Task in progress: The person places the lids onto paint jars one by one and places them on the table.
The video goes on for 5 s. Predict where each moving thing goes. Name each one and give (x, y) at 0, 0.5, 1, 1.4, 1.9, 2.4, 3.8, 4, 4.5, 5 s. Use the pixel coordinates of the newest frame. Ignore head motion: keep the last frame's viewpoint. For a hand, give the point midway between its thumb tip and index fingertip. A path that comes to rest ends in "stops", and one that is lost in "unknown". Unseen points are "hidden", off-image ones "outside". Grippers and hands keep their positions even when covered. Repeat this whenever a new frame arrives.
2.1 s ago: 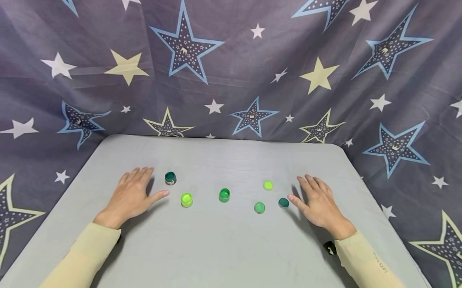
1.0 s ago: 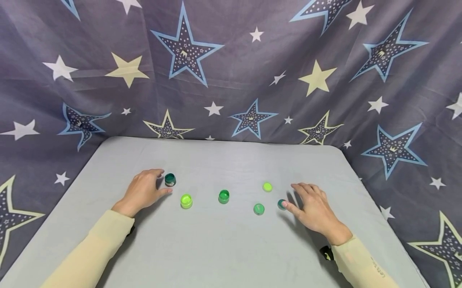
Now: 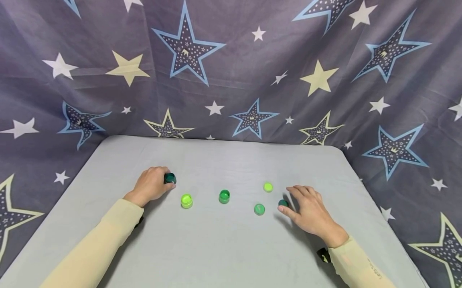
dark teal paint jar: (170, 179) (167, 181) (171, 181) (172, 182) (177, 186) (182, 189) (201, 202) (203, 204) (208, 209) (211, 212)
dark teal lid: (283, 204) (283, 204) (283, 204) (283, 204) (284, 204) (283, 204) (275, 201) (272, 202) (267, 203) (261, 207)
left hand: (168, 180) (166, 182) (169, 183) (170, 184) (175, 188) (181, 191) (198, 205) (200, 207) (206, 211) (208, 215)
right hand: (276, 197) (275, 198) (275, 201) (275, 202) (274, 204) (274, 204) (266, 201) (263, 201) (259, 203) (252, 207)

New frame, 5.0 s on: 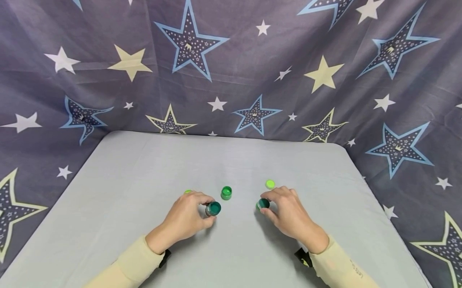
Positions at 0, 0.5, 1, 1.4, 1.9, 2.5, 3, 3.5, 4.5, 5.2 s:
dark teal paint jar: (214, 209) (216, 212) (218, 214) (220, 217) (223, 220) (224, 223) stops
dark teal lid: (263, 204) (258, 208) (253, 210) (248, 213) (243, 217) (236, 220) (231, 220) stops
left hand: (210, 211) (212, 214) (214, 216) (216, 218) (218, 221) (220, 225) (220, 225) (220, 225) (223, 227) (223, 228)
right hand: (255, 204) (248, 208) (244, 211) (239, 214) (234, 217) (228, 221) (223, 223) stops

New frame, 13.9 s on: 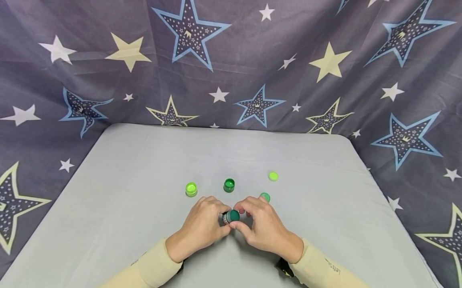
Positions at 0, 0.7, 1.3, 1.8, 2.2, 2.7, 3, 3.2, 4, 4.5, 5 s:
dark teal paint jar: (228, 216) (227, 215) (215, 205) (196, 189) (183, 178) (175, 176) (171, 177) stops
dark teal lid: (234, 216) (231, 212) (218, 202) (198, 185) (185, 175) (175, 172) (171, 174) stops
right hand: (226, 219) (227, 213) (230, 212) (241, 208) (248, 203) (252, 202) stops

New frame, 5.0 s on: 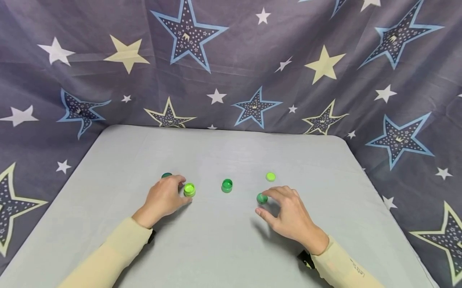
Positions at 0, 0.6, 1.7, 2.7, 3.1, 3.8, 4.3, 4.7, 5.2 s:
lime green paint jar: (189, 190) (189, 189) (193, 193) (203, 201) (205, 203) (209, 206) (211, 207) stops
left hand: (183, 190) (186, 193) (190, 196) (200, 204) (202, 206) (206, 209) (208, 210) stops
right hand: (253, 203) (252, 203) (257, 193) (261, 178) stops

